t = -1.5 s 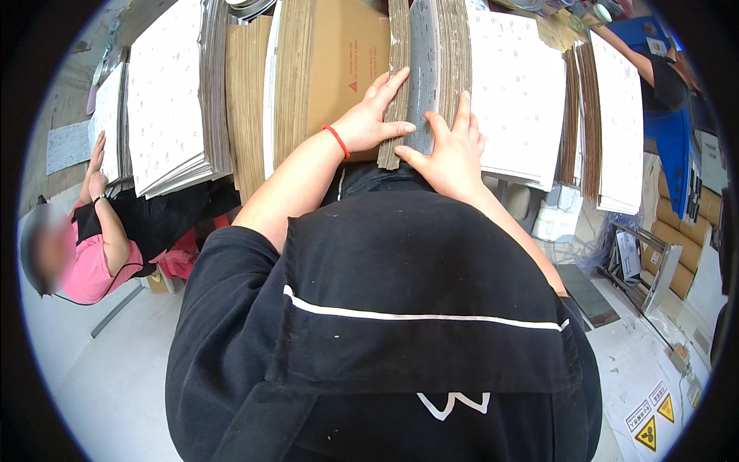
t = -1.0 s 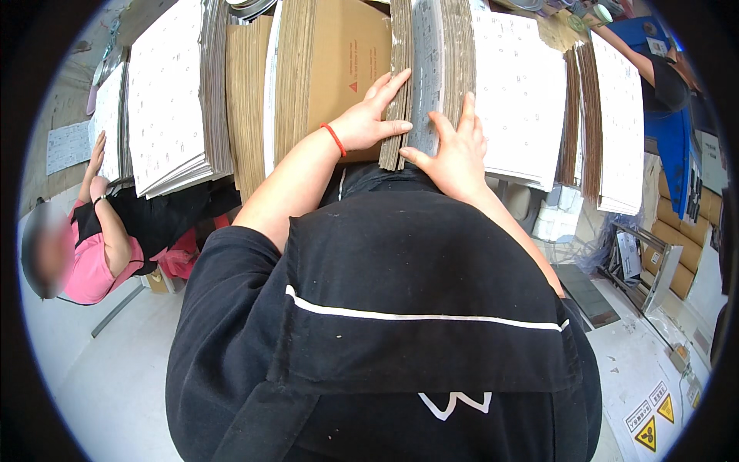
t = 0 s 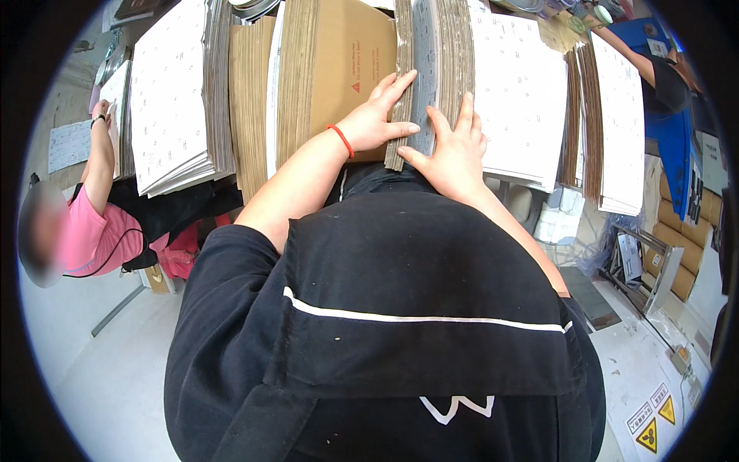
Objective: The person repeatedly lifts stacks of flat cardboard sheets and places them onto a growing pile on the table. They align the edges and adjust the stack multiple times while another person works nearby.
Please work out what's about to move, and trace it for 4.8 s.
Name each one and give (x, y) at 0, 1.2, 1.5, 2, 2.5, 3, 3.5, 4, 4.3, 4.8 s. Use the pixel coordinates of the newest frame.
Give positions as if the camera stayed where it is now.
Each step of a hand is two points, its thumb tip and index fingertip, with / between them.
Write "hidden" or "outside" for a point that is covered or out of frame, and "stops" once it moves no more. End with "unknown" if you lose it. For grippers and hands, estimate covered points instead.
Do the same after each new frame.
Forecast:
thick stack of printed cardboard sheets: (442, 72) (439, 72) (440, 64) (443, 65) (444, 66) (439, 62) (435, 49) (431, 57) (432, 59) (443, 57)
bundle of brown cardboard sheets: (334, 75) (334, 75) (334, 75) (334, 75) (334, 75) (334, 75) (334, 75) (336, 79) (371, 61) (378, 63)
left hand: (414, 130)/(411, 74) (409, 127)/(407, 76) (412, 129)/(407, 76) (412, 127)/(395, 73) (411, 126)/(396, 76) (409, 128)/(393, 77) (417, 130)/(403, 86) (331, 121)/(290, 94) (376, 125)/(346, 76) (400, 121)/(380, 73)
right hand: (406, 151)/(430, 109) (405, 155)/(428, 111) (424, 153)/(433, 108) (404, 151)/(428, 116) (407, 152)/(428, 115) (427, 156)/(426, 112) (416, 153)/(428, 112) (428, 153)/(435, 113) (431, 155)/(441, 114) (416, 149)/(423, 123)

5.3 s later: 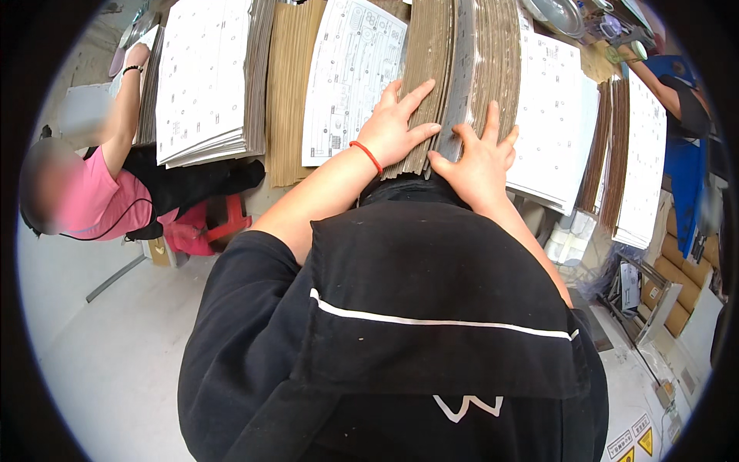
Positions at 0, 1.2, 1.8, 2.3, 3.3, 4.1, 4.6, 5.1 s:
right hand: (434, 157)/(457, 130) (425, 153)/(460, 118) (435, 146)/(469, 104) unknown

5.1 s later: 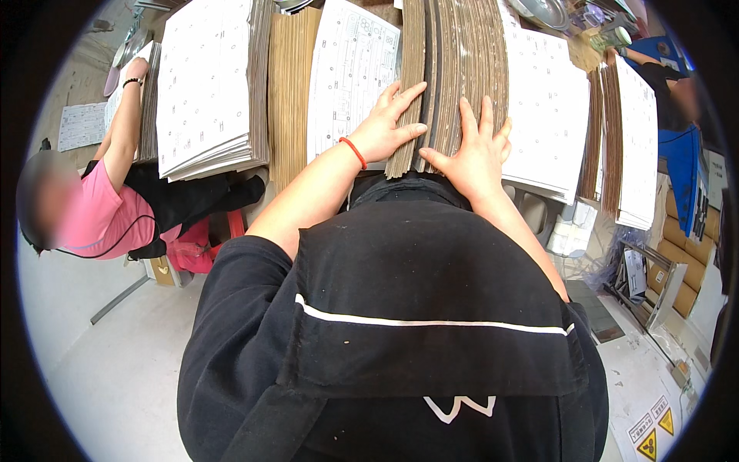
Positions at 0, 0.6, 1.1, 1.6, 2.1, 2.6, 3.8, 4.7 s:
thick stack of printed cardboard sheets: (471, 79) (470, 80) (468, 78) (464, 65) (465, 61) (470, 70) (476, 74) (451, 81)
bundle of brown cardboard sheets: hidden (417, 79) (414, 77) (415, 68) (416, 63) (396, 52) (389, 83) (361, 59)
stack of white printed sheets: (547, 113) (547, 113) (547, 113) (547, 113) (547, 113) (547, 113) (547, 113) (517, 112)
right hand: (428, 153)/(464, 101) (421, 152)/(461, 100) (425, 152)/(462, 101) (430, 154)/(461, 102) (434, 154)/(464, 101) (468, 158)/(494, 105) (455, 158)/(483, 104) (560, 192)/(543, 186)

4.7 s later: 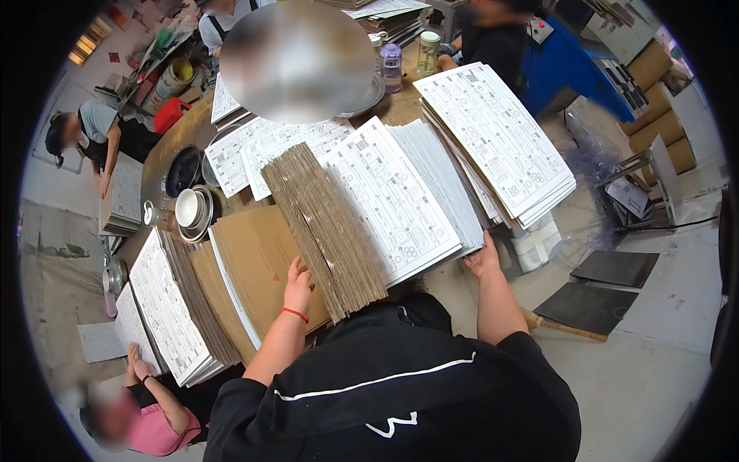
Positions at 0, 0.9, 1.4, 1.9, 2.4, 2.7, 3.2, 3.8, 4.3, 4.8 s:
thick stack of printed cardboard sheets: (326, 231) (318, 236) (320, 232) (322, 228) (320, 233) (321, 232) (320, 230) (325, 228) (338, 224) (355, 199)
stack of white printed sheets: (404, 199) (354, 217) hidden hidden hidden hidden hidden hidden hidden hidden
left hand: (306, 272)/(298, 256) (278, 252)/(271, 247) (322, 251)/(270, 225) (315, 248)/(268, 225) (316, 248)/(270, 227) (320, 247)/(273, 226) (296, 242)/(261, 236) (289, 241)/(278, 235) (301, 254)/(322, 251) (314, 222)/(337, 221)
right hand: (485, 230)/(471, 235) (383, 238)/(397, 216) (337, 252)/(350, 194) (337, 261)/(342, 199) (338, 261)/(342, 200) (342, 258)/(344, 198) (343, 252)/(346, 197) (360, 217)/(371, 184) (396, 215)/(388, 224) (414, 184)/(405, 197)

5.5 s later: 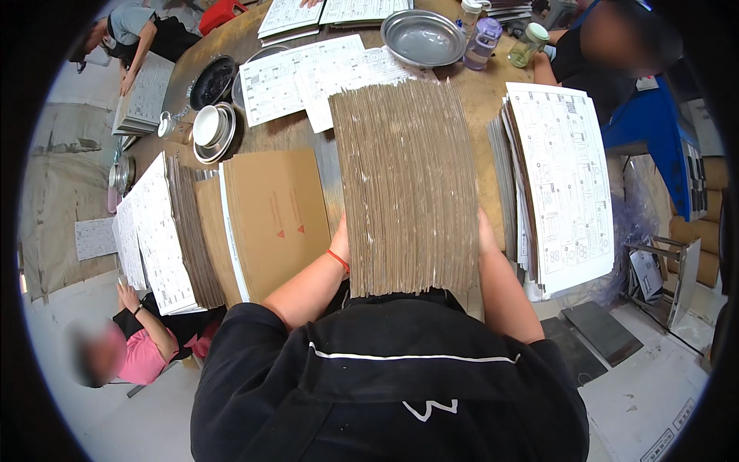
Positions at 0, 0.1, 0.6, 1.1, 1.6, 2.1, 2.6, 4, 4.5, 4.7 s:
thick stack of printed cardboard sheets: (408, 187) (408, 187) (412, 184) (423, 181) (445, 179) (450, 177) (451, 176) (443, 177) (417, 182) (410, 182)
bundle of brown cardboard sheets: (277, 219) (277, 219) (277, 219) (277, 219) (277, 219) (277, 219) (276, 223) (277, 226) (278, 246) (278, 246)
left hand: (354, 198)/(381, 202) (350, 200)/(376, 204) (346, 204)/(361, 203) (355, 201)/(366, 198) (382, 197)/(377, 193) (329, 220)/(308, 211) (264, 242)/(238, 238) (264, 236)/(239, 224) (370, 224)/(348, 198) (366, 225)/(342, 196)
right hand: (474, 200)/(450, 199) (472, 198)/(453, 196) (483, 216)/(465, 214) (483, 224)/(466, 219) (503, 223)/(482, 216) (520, 260)/(505, 261) (522, 257)/(509, 257) (502, 221)/(488, 214) (475, 220)/(462, 218) (482, 209)/(464, 207)

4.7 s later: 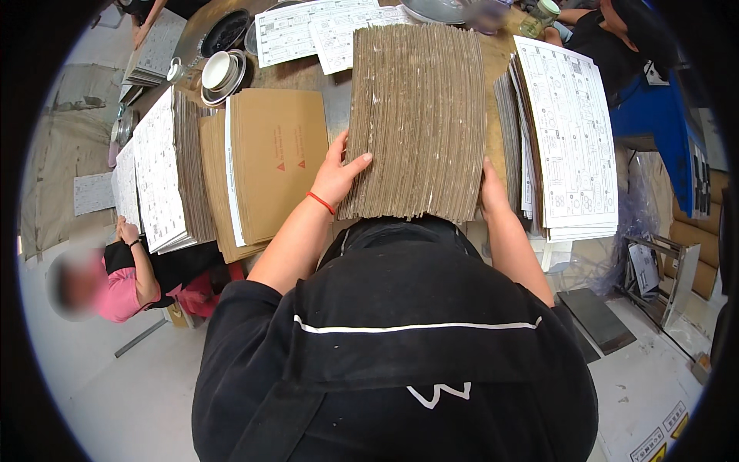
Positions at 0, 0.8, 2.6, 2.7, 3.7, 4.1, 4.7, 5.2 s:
thick stack of printed cardboard sheets: (416, 121) (387, 155) (377, 151) stops
left hand: (369, 155)/(346, 130) (346, 179)/(311, 150) (434, 202)/(443, 157) (434, 202)/(442, 157) (430, 204)/(437, 156) (430, 204)/(436, 155) (428, 207)/(436, 156) (424, 208)/(426, 150)
right hand: (485, 156)/(468, 156) (459, 146)/(442, 148) (456, 205)/(461, 175) (448, 207)/(458, 177) (429, 218)/(448, 183) (438, 213)/(453, 178) (430, 225)/(447, 178) (426, 223)/(443, 179)

